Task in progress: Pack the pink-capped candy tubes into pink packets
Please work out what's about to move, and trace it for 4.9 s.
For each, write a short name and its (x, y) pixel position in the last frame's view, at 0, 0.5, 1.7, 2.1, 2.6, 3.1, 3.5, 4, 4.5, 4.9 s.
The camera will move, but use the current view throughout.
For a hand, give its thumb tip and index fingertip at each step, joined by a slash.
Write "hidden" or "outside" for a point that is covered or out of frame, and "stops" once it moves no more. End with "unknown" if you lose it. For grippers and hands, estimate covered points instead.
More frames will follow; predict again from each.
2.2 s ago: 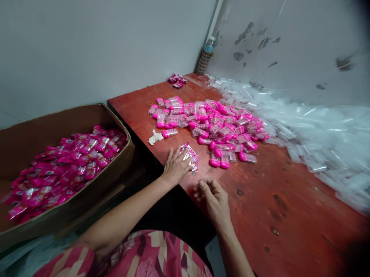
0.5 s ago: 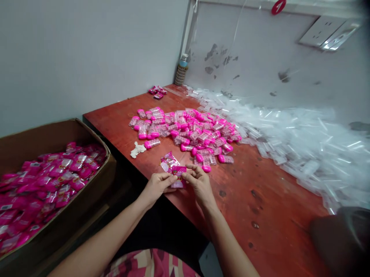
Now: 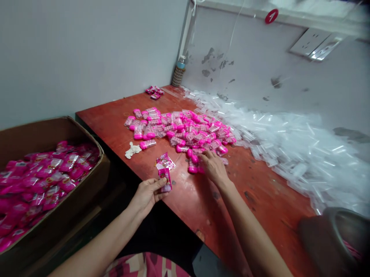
pink foil packet: (165, 180) (160, 173) (163, 175) (166, 175) (168, 176) (165, 178) (168, 181) (144, 178) hidden hidden
pink-capped candy tube: (202, 164) (201, 175) (169, 189) (171, 190) (171, 192) (170, 192) (169, 191) (147, 184) hidden hidden
left hand: (167, 179)/(166, 182) (158, 172)/(159, 174) (163, 178)/(166, 181) (171, 183)/(173, 187) (171, 184)/(173, 189) (170, 187)/(171, 192) (171, 191)/(172, 197) (144, 187)/(149, 189) (166, 173)/(170, 166) (171, 180)/(175, 174)
right hand: (203, 160)/(199, 156) (198, 179)/(198, 176) (169, 194)/(169, 194) (171, 195)/(171, 196) (173, 195)/(172, 197) (171, 197)/(171, 198) (173, 195)/(173, 197) (164, 196)/(167, 193) (175, 191)/(174, 195) (178, 174)/(181, 167)

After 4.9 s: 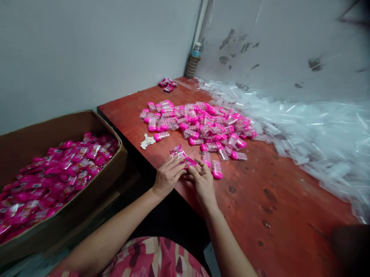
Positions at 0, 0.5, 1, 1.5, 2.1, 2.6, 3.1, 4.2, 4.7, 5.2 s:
pink foil packet: (185, 160) (169, 165) (171, 168) (171, 163) (166, 162) (166, 165) (170, 163) (177, 163) stops
pink-capped candy tube: (206, 158) (206, 158) (206, 158) (206, 158) (206, 158) (204, 160) (189, 177) (182, 177) (181, 176) (178, 175)
left hand: (185, 171)/(189, 165) (168, 164)/(167, 165) (171, 165)/(173, 167) (169, 164)/(169, 165) (165, 163)/(166, 165) (167, 164)/(168, 166) (169, 160)/(170, 162) (179, 166)/(180, 168) (184, 170)/(185, 173) (181, 171)/(182, 176)
right hand: (192, 166)/(196, 159) (180, 159)/(185, 153) (175, 162)/(178, 155) (178, 156)/(180, 150) (179, 158)/(184, 151) (210, 157)/(199, 154) (188, 180)/(189, 182) (179, 181)/(178, 181) (179, 181)/(179, 183) (181, 181)/(181, 177)

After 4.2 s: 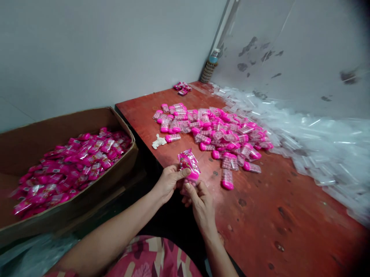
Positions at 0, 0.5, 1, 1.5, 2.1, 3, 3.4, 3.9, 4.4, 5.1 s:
pink foil packet: (188, 166) (190, 166) (187, 166) (139, 149) hidden hidden hidden hidden hidden hidden
pink-capped candy tube: (192, 181) (192, 180) (188, 178) (145, 154) hidden hidden hidden hidden hidden hidden
pink-capped candy tube: (227, 179) (227, 179) (227, 179) (227, 179) (227, 179) (227, 179) (229, 182) (219, 187) (202, 189) (201, 185)
left hand: (190, 170)/(190, 171) (195, 174)/(195, 177) (192, 175)/(192, 179) (146, 157)/(155, 157) (192, 171)/(195, 167) (192, 169)/(190, 156) (195, 172)/(193, 175) (187, 162)/(186, 166) (191, 165)/(189, 169) (204, 177)/(201, 182)
right hand: (188, 184)/(187, 184) (188, 185)/(188, 187) (191, 185)/(190, 181) (191, 179)/(193, 178) (206, 173)/(205, 173) (203, 163)/(206, 161) (226, 177)/(215, 168) (218, 190)/(217, 187) (199, 190)/(200, 188) (197, 190)/(199, 190)

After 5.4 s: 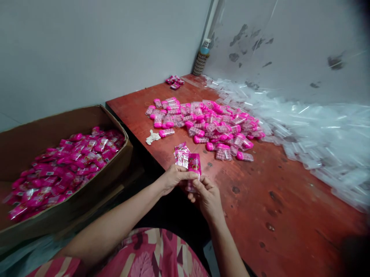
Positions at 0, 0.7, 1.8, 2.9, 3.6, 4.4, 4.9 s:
pink foil packet: hidden hidden (190, 168) (185, 160) (187, 161) (185, 160) (175, 162)
pink-capped candy tube: (224, 155) (224, 155) (224, 155) (192, 174) (191, 174) (187, 176) (177, 171)
left hand: (197, 175)/(195, 180) (131, 151)/(142, 143) (192, 168)/(192, 170) (187, 155)/(184, 162) (194, 167)/(192, 172) (190, 172)/(191, 178) (180, 172)/(184, 176)
right hand: (194, 180)/(194, 182) (195, 174)/(195, 175) (198, 164)/(198, 163) (192, 175)/(188, 179) (192, 177)/(186, 182) (188, 178)/(183, 183) (184, 175)/(186, 172)

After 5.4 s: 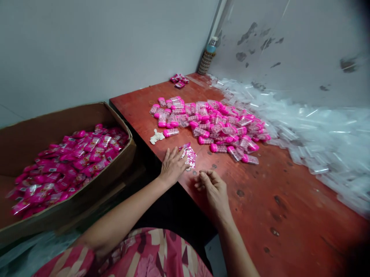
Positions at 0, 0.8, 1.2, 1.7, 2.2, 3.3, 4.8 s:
pink foil packet: hidden (198, 162) (190, 165) (188, 161) (195, 164) (195, 163) hidden
pink-capped candy tube: (250, 159) (250, 159) (250, 157) (204, 181) (198, 179) (197, 179) hidden
left hand: (191, 166)/(194, 158) (198, 165)/(197, 167) (194, 162)/(192, 165) (189, 158)/(189, 160) (199, 164)/(197, 169) (199, 170)/(198, 176) (189, 164)/(193, 160)
right hand: (202, 173)/(201, 173) (208, 162)/(208, 158) (256, 163)/(250, 155) (207, 183)/(202, 182) (203, 180)/(197, 181) (200, 181)/(199, 179) (202, 172)/(200, 170)

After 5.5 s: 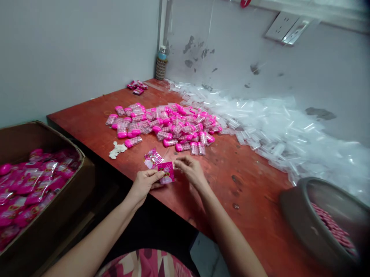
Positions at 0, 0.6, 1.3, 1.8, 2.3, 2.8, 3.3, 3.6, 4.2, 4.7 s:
pink foil packet: (166, 172) (167, 174) (167, 176) (168, 173) (172, 175) (162, 173) (52, 168) hidden hidden hidden
pink-capped candy tube: (202, 148) (207, 150) (178, 188) (173, 187) (174, 187) (165, 187) (64, 170) hidden hidden hidden
pink foil packet: hidden hidden hidden hidden hidden hidden (151, 161) (153, 160) (156, 170) (152, 170)
right hand: (179, 159)/(179, 159) (208, 154)/(209, 153) (177, 193)/(175, 199) (171, 192)/(168, 195) (172, 192)/(168, 196) (172, 195)/(168, 190) (170, 186)/(170, 189) (169, 184)/(168, 189) (167, 165)/(171, 159) (164, 169)/(168, 162)

